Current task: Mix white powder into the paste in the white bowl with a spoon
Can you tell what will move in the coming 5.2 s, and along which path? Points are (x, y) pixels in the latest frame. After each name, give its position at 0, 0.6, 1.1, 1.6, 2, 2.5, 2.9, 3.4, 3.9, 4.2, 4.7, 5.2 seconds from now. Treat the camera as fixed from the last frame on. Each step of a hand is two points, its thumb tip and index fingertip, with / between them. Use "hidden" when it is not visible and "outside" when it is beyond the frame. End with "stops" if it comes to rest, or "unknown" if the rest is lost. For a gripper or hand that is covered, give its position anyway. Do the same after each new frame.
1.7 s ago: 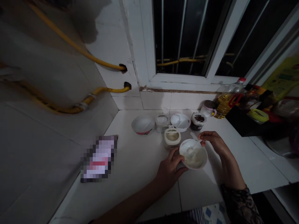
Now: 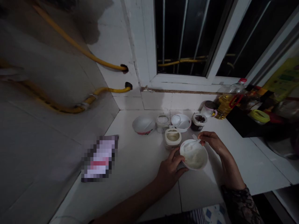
small white plastic spoon: (193, 144) (190, 137) (189, 135) (190, 149) (194, 145) (187, 133) (187, 133) (190, 152) (195, 145) (193, 144) stops
right hand: (200, 138)/(199, 139) (198, 132)/(196, 134) (200, 133)/(197, 136) (193, 143)/(191, 146) (200, 139)/(198, 139) (197, 129)/(195, 131) (197, 134)/(194, 135) (193, 145)/(191, 149) (201, 138)/(199, 139) stops

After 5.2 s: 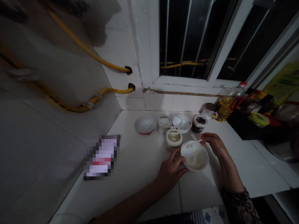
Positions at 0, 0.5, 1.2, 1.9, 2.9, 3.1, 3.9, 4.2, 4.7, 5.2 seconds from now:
small white plastic spoon: (194, 143) (180, 138) (196, 154) (194, 151) (195, 147) (195, 146) (188, 135) (194, 144) (194, 150) (194, 144)
right hand: (201, 138)/(199, 138) (189, 140)/(185, 141) (199, 146)/(197, 152) (200, 143)/(198, 144) (201, 140)/(199, 141) (201, 140)/(199, 140) (198, 135)/(195, 136) (200, 137)/(199, 140) (199, 142)/(198, 143) (201, 139)/(200, 139)

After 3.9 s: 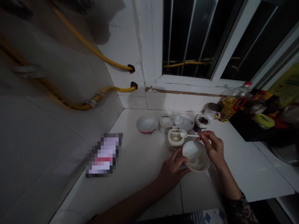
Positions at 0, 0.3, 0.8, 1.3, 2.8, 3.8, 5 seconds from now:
small white plastic spoon: (190, 136) (197, 144) (196, 151) (196, 145) (193, 152) (195, 148) (191, 133)
right hand: (201, 135)/(198, 136) (202, 138)/(201, 141) (201, 142)/(200, 143) (204, 139)/(202, 140) (199, 146)/(196, 150) (201, 142)/(199, 145) (202, 132)/(199, 133)

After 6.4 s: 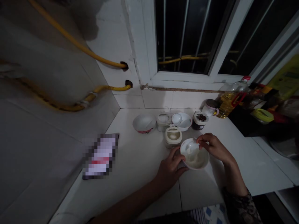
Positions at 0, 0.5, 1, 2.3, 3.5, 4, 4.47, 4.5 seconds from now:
small white plastic spoon: (193, 147) (194, 148) (194, 145) (195, 140) (195, 144) (198, 156) (194, 150) (194, 148)
right hand: (199, 141)/(196, 146) (200, 140)/(199, 141) (201, 138)/(200, 139) (202, 136)/(201, 136) (201, 141)/(199, 145) (203, 148)/(200, 153) (201, 141)/(197, 145) (201, 141)/(197, 145)

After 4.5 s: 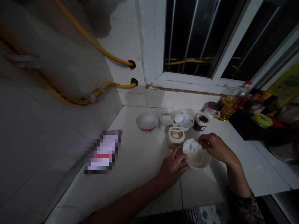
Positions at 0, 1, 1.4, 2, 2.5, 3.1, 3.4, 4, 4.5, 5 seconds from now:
small white plastic spoon: (196, 148) (192, 146) (192, 147) (197, 144) (192, 133) (181, 135) (182, 135) (184, 133) (193, 142) (196, 144)
right hand: (203, 142)/(199, 146) (199, 140)/(197, 145) (197, 140)/(197, 144) (204, 138)/(203, 138) (201, 129)/(200, 131) (190, 135)/(185, 137) (190, 134)/(184, 135) (193, 132)/(190, 135) (199, 139)/(197, 143) (201, 138)/(200, 141)

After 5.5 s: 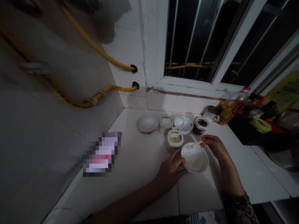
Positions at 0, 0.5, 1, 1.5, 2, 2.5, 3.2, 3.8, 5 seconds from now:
small white plastic spoon: (195, 144) (180, 141) (195, 146) (191, 153) (195, 148) (191, 142) (180, 140) (193, 146) (194, 145)
right hand: (201, 139)/(200, 140) (191, 145)/(185, 145) (202, 139)/(200, 144) (195, 146)/(193, 151) (200, 140)/(199, 144) (198, 137)/(198, 139) (190, 142)/(185, 142) (198, 143)/(196, 147) (200, 139)/(199, 141)

